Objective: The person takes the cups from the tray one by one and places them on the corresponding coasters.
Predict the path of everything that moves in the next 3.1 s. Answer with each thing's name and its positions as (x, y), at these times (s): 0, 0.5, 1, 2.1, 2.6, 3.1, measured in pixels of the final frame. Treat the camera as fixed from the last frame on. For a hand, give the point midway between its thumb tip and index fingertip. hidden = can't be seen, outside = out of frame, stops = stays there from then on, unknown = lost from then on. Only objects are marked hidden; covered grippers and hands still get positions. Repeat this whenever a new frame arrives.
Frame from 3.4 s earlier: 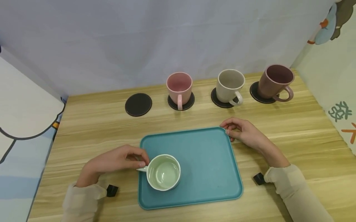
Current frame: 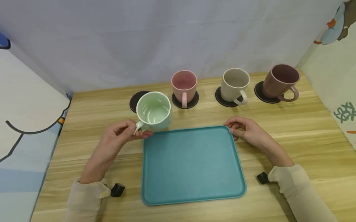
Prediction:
light green mug: (154, 112) (142, 95) (139, 89) (136, 93) stops
left hand: (138, 129) (134, 116) (133, 107) stops

